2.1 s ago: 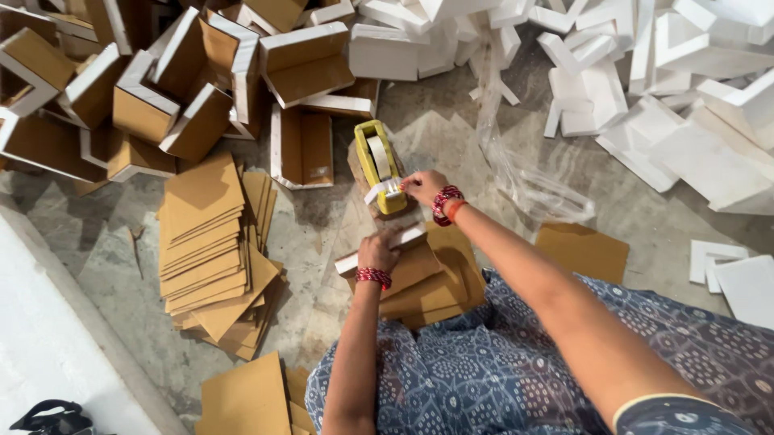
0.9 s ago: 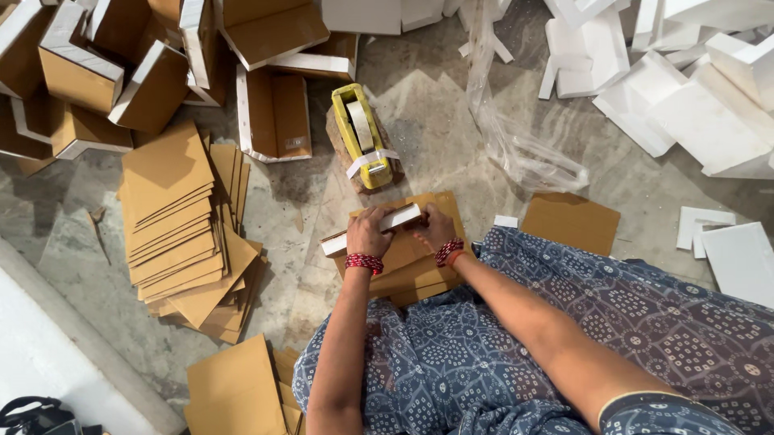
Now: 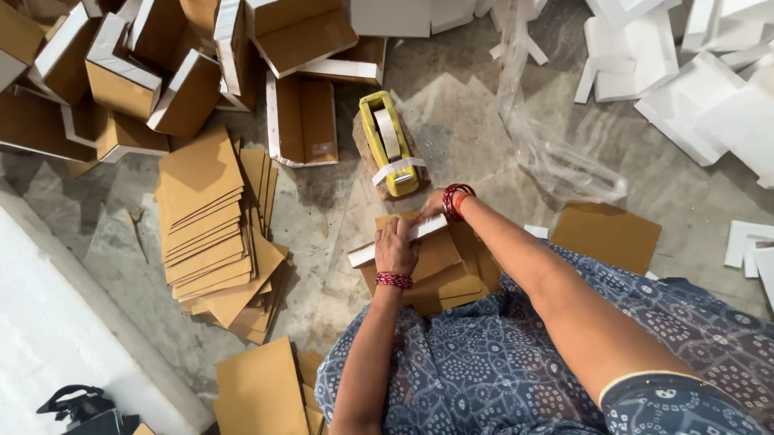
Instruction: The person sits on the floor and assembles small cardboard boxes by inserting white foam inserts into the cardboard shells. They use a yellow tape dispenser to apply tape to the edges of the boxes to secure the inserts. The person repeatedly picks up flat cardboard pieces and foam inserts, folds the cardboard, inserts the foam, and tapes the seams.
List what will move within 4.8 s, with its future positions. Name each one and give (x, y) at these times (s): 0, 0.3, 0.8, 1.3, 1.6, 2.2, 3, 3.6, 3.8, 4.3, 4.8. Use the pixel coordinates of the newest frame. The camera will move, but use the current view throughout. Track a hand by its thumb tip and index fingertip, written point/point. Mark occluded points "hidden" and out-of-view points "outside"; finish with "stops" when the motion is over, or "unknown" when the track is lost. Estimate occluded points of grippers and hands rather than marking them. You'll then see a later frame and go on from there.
cardboard-covered foam corner piece: (409, 250) (407, 254) (408, 247) (441, 237) (453, 231) (460, 229) (456, 236) (454, 231) (455, 234) (456, 245) hidden
left hand: (417, 244)/(408, 227) (415, 243)/(409, 224) (379, 246)/(374, 232) (421, 237)/(408, 215) (420, 235)/(412, 215) (420, 242)/(419, 217) (417, 239)/(414, 231) (419, 235)/(408, 213) (416, 238)/(414, 221) (427, 261)/(415, 230) (386, 260)/(368, 233)
right hand: (417, 223)/(416, 218) (419, 200)/(420, 197) (437, 215)/(431, 210) (394, 164)/(405, 168) (422, 219)/(424, 218) (434, 243)/(428, 243) (404, 195)/(405, 199) (423, 213)/(428, 208) (425, 212)/(431, 205) (451, 227)/(451, 226) (607, 132)/(603, 101)

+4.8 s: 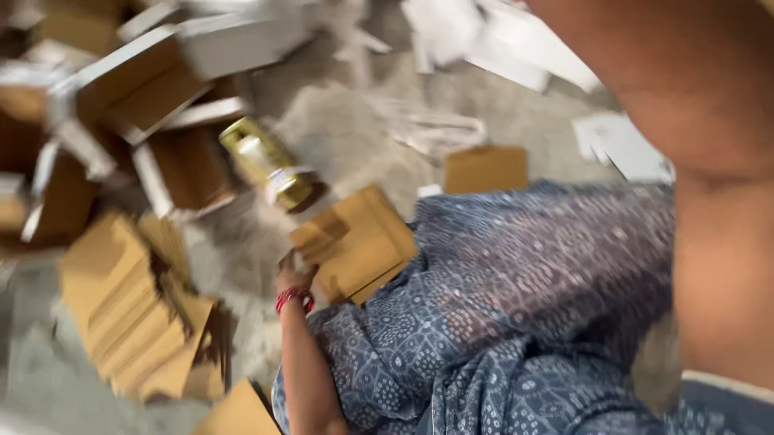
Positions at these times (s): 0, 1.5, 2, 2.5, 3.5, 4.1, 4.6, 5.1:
white L-shaped foam insert: hidden (379, 207) (408, 231) (405, 244) (359, 256) (359, 246) (357, 238) (353, 241)
creased tan cardboard sheet: (356, 238) (356, 238) (356, 238) (353, 234) (338, 223) (338, 221) (341, 215) hidden
left hand: (318, 265)/(293, 248) (337, 266)/(311, 235) (349, 267)/(322, 218) (327, 242)/(311, 219) (313, 235)/(301, 223) (343, 250)/(321, 238) (332, 253)/(320, 231) (329, 252)/(318, 234)
right hand: (421, 81)/(407, 57) (389, 199)/(367, 169) (424, 217)/(390, 191) (424, 205)/(408, 203) (383, 228)/(366, 230) (361, 210)/(351, 206) (378, 218)/(357, 180) (367, 216)/(361, 207)

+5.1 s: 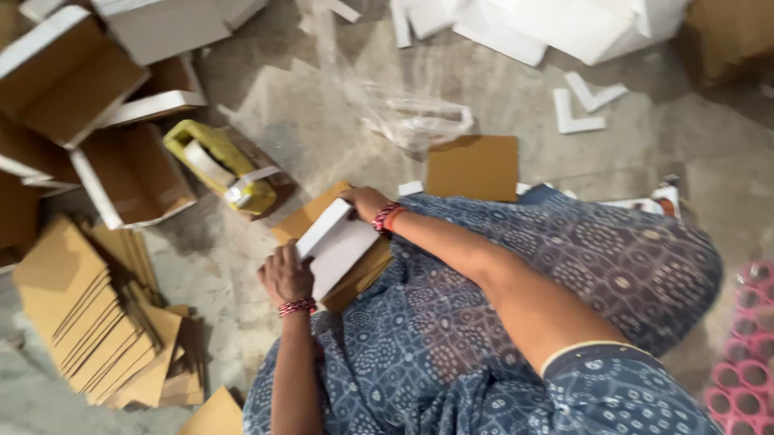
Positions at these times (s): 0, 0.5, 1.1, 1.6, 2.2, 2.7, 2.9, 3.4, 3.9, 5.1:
white L-shaped foam insert: (335, 244) (338, 245) (336, 239) (337, 234) (337, 238) (337, 236) (338, 234) (335, 227) (328, 235) (329, 214)
brown cardboard liner sheet: (473, 168) (470, 169) (459, 169) (458, 166) (461, 176) (459, 174) (456, 169) (367, 260) (352, 261) (325, 251)
left hand: (309, 260)/(295, 242) (309, 261)/(293, 245) (308, 254)/(291, 239) (309, 254)/(292, 238) (309, 255)/(292, 241) (309, 253)/(293, 240) (309, 254)/(292, 238) (315, 246)/(301, 229) (312, 247)/(306, 230) (304, 261)/(297, 238)
right hand: (350, 215)/(343, 205) (469, 154)/(468, 131) (470, 178)/(458, 138) (465, 166)/(462, 140) (473, 157)/(471, 144) (464, 169)/(467, 149) (464, 182)/(469, 160) (373, 216)/(380, 218) (329, 251)/(331, 248) (360, 217)/(346, 173)

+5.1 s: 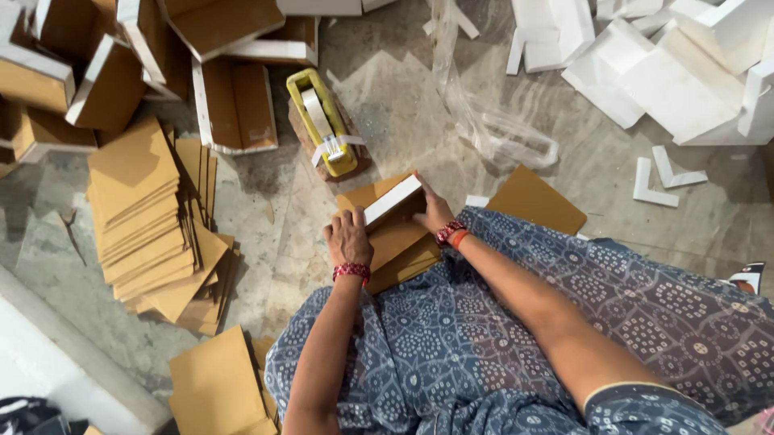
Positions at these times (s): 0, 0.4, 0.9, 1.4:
white L-shaped foam insert: (393, 203) (394, 207) (342, 225) (339, 215)
brown cardboard liner sheet: (397, 232) (400, 232) (367, 243) (363, 230)
left hand: (358, 236)/(360, 213) (358, 234)/(359, 212) (357, 222)/(356, 204) (356, 214)/(349, 197)
right hand: (416, 216)/(419, 172) (418, 205)/(397, 162) (387, 201)/(368, 194) (338, 149)/(350, 150)

